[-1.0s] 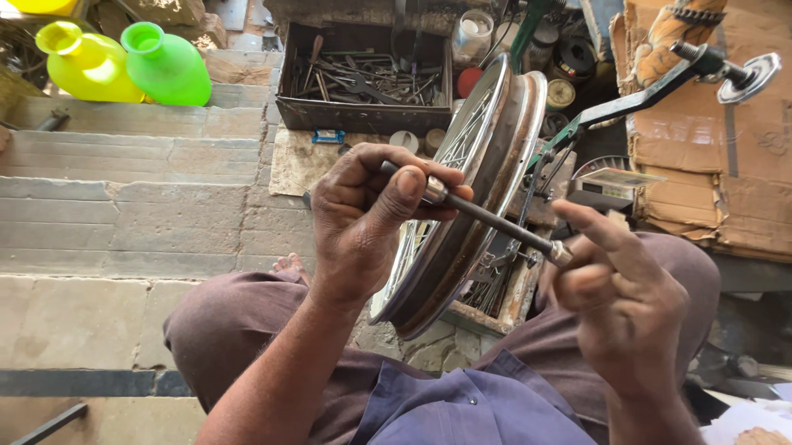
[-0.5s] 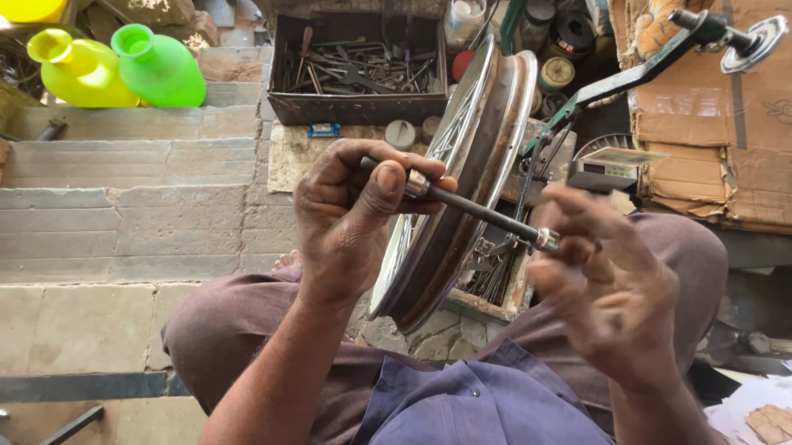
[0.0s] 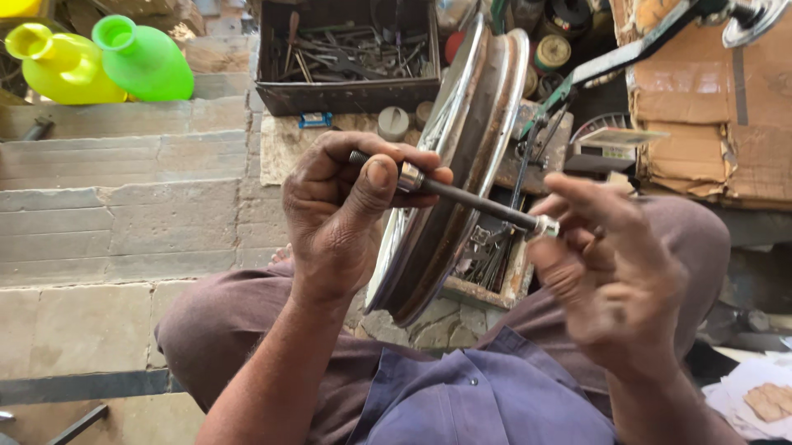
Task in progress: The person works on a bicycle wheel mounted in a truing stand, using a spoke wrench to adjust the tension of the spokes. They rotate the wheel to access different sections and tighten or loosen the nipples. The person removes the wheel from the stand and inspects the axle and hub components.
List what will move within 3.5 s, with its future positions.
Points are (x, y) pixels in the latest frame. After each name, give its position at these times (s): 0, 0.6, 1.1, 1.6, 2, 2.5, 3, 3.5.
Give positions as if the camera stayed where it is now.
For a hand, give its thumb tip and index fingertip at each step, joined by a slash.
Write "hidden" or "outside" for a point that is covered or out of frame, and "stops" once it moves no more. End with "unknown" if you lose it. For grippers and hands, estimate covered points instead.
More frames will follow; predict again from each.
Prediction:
dark steel bicycle axle: (454, 194) (474, 211) (517, 234) (520, 243) (522, 243) (511, 248) (512, 248) (531, 254)
silver axle cone nut: (547, 227) (566, 253) (606, 281) (602, 289) (608, 283) (598, 296) (595, 289) (607, 294)
left hand: (379, 167)/(392, 159) (401, 184)/(411, 178) (453, 201)/(455, 194) (458, 220)/(458, 203) (460, 216)/(462, 202) (444, 212)/(448, 200) (451, 220)/(449, 211) (481, 228)/(482, 208)
right hand: (559, 241)/(555, 187) (575, 254)/(559, 206) (636, 293)/(588, 229) (634, 289)/(587, 233) (620, 292)/(593, 223) (630, 293)/(607, 220) (621, 285)/(590, 233) (633, 296)/(588, 239)

